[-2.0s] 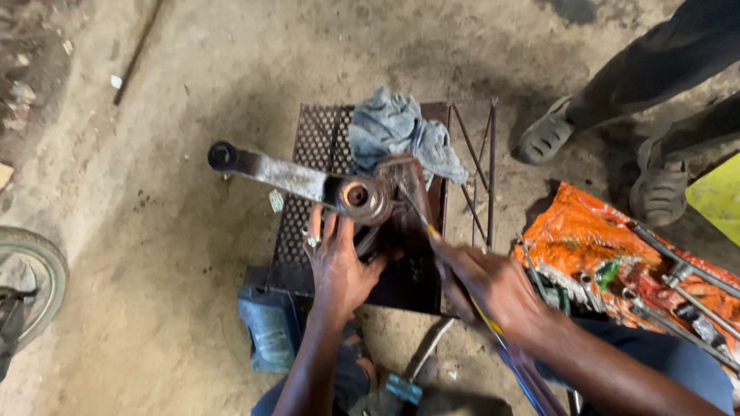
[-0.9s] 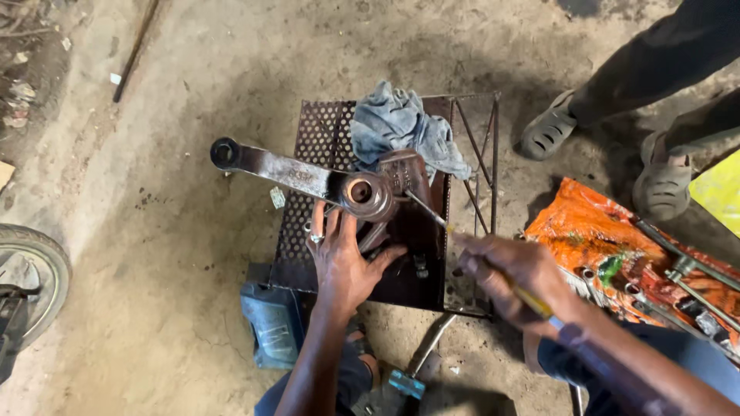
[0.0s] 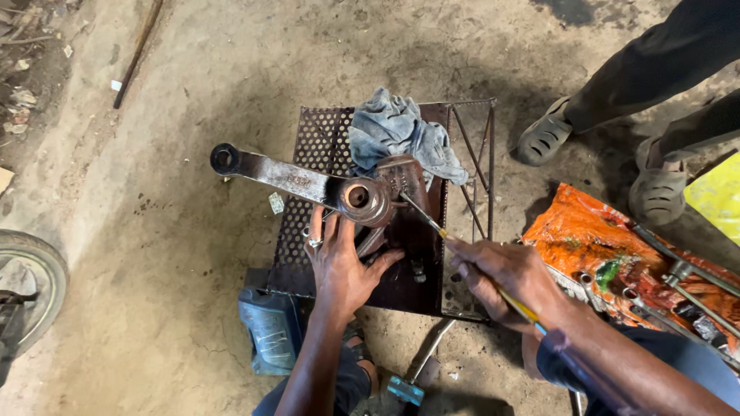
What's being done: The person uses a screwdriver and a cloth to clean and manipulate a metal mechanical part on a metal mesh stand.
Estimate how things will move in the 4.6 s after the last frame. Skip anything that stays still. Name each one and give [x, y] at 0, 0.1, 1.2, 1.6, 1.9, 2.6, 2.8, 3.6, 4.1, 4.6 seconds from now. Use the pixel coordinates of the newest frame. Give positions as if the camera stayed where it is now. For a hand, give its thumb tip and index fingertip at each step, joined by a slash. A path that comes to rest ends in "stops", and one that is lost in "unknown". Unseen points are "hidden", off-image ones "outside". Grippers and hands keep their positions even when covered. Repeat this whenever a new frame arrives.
long screwdriver with yellow shaft and purple handle: [516, 305] [509, 305] [567, 218] [549, 280] [547, 301] [562, 297] [565, 317] [541, 329] [524, 352] [533, 342]
left hand: [400, 254]/[351, 200] [402, 253]/[357, 200] [409, 266]/[377, 228] [406, 257]/[379, 224] [404, 254]/[357, 205] [402, 252]/[349, 203] [402, 249]/[349, 200] [408, 250]/[354, 204] stops
right hand: [466, 265]/[454, 252] [467, 264]/[455, 252] [538, 276]/[515, 251] [543, 289]/[518, 271] [499, 281]/[477, 258] [496, 276]/[480, 268] [511, 292]/[502, 289] [493, 295]/[479, 274] [478, 302]/[467, 288] [480, 297]/[471, 282]

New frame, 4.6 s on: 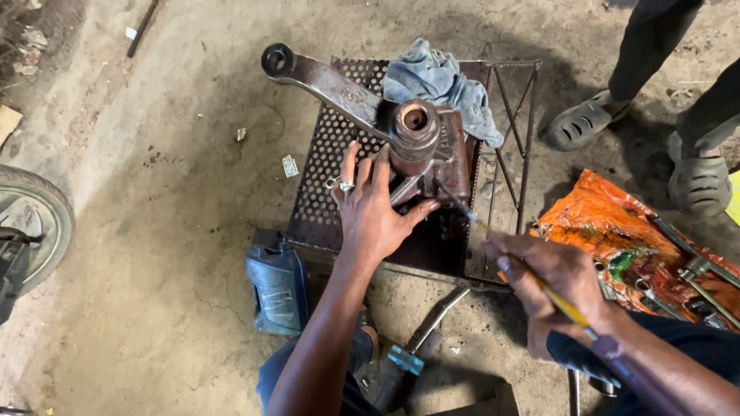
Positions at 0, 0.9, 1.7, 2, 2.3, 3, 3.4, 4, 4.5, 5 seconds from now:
long screwdriver with yellow shaft and purple handle: [557, 302] [485, 333] [460, 327] [481, 319] [504, 321] [509, 307] [596, 218] [612, 252] [617, 252] [635, 210]
left hand: [435, 206]/[387, 151] [442, 202]/[389, 146] [439, 198]/[387, 150] [441, 202]/[386, 149] [439, 216]/[387, 149] [441, 210]/[392, 144] [443, 219]/[389, 147] [433, 218]/[387, 144] [437, 251]/[412, 211] outside
right hand: [506, 257]/[498, 242] [459, 277]/[457, 245] [446, 289]/[449, 239] [465, 278]/[459, 240] [471, 278]/[464, 243] [477, 254]/[464, 240] [532, 195]/[513, 192] [543, 227]/[529, 213] [549, 241]/[534, 223] [584, 205]/[566, 189]

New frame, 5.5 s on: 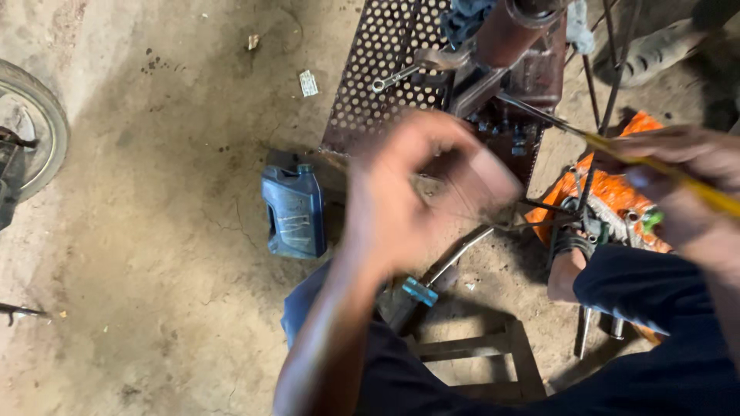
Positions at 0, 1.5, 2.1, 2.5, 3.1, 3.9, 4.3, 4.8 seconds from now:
long screwdriver with yellow shaft and purple handle: [700, 188] [650, 166] [521, 15] [632, 142] [673, 184] [629, 214] [635, 219] [574, 283]
left hand: [475, 187]/[459, 158] [470, 157]/[418, 55] [467, 164]/[425, 54] [462, 166]/[421, 49] [461, 161]/[422, 47] stops
right hand: [641, 169]/[629, 154] [563, 146]/[551, 140] [487, 73]/[498, 61] [545, 122]/[556, 119] [618, 137]/[613, 150] [572, 168]/[566, 160] [573, 178]/[563, 171] [545, 221]/[541, 194]

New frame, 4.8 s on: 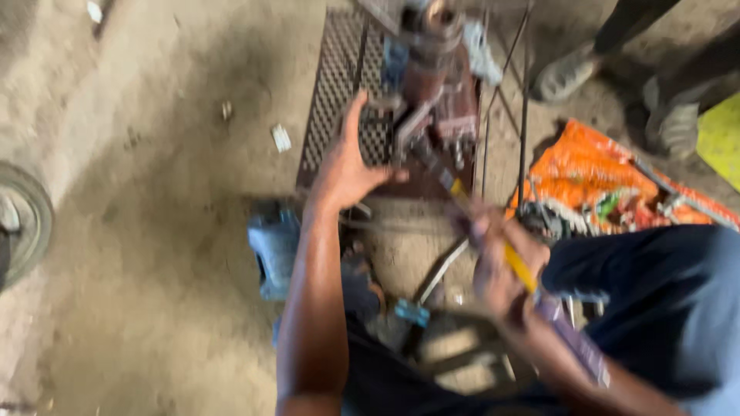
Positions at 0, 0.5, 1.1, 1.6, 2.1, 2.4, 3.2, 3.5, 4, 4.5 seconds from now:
long screwdriver with yellow shaft and purple handle: [517, 266] [477, 265] [488, 268] [469, 276] [473, 275] [475, 271] [489, 264] [501, 265] [512, 242] [527, 233]
right hand: [483, 217]/[476, 195] [455, 228]/[447, 198] [470, 230]/[452, 199] [452, 237]/[445, 194] [459, 241]/[443, 215] [457, 230]/[444, 198] [456, 222]/[445, 200] [476, 235]/[468, 211] [481, 201]/[472, 183] [478, 190]/[468, 178]

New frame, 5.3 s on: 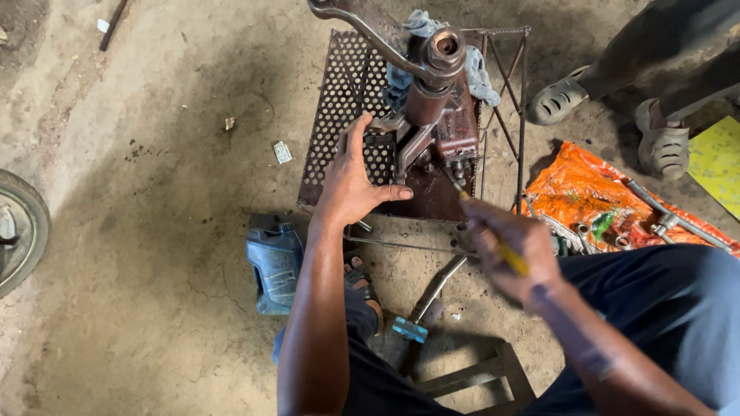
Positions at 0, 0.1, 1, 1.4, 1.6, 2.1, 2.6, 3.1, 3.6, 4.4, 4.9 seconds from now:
long screwdriver with yellow shaft and purple handle: [516, 261] [561, 208] [579, 93] [558, 115] [585, 116] [564, 131] [541, 157] [551, 165] [547, 161] [554, 186] [605, 157]
right hand: [476, 223]/[468, 209] [500, 191]/[487, 181] [515, 132]/[495, 127] [503, 147]/[488, 144] [516, 136]/[499, 135] [503, 156]/[487, 151] [486, 170]/[475, 168] [493, 166]/[485, 167] [496, 162]/[480, 159] [496, 189]/[483, 184] [543, 152]/[524, 147]

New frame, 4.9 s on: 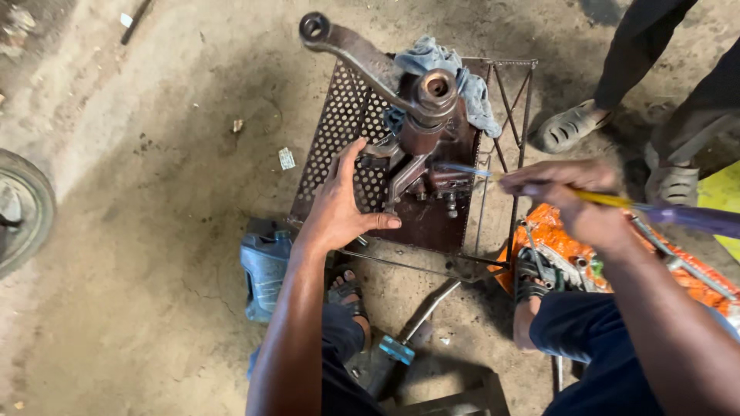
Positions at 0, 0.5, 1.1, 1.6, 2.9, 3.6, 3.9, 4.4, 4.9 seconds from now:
long screwdriver with yellow shaft and purple handle: [598, 198] [572, 211] [561, 214] [566, 180] [561, 175] [580, 180] [589, 194] [550, 256] [528, 250]
left hand: [399, 227]/[359, 136] [393, 223]/[354, 140] [386, 225]/[349, 145] [387, 226]/[345, 150] [378, 208]/[346, 165] [377, 215]/[340, 172] [372, 213]/[338, 170] [377, 209]/[340, 159] [375, 214]/[336, 166]
right hand: [536, 186]/[517, 179] [515, 190]/[498, 180] [505, 205]/[490, 201] [503, 178]/[490, 169] [507, 169]/[484, 169] [521, 171]/[502, 166] [537, 184]/[507, 182] [496, 234]/[476, 211] [489, 224]/[466, 204]

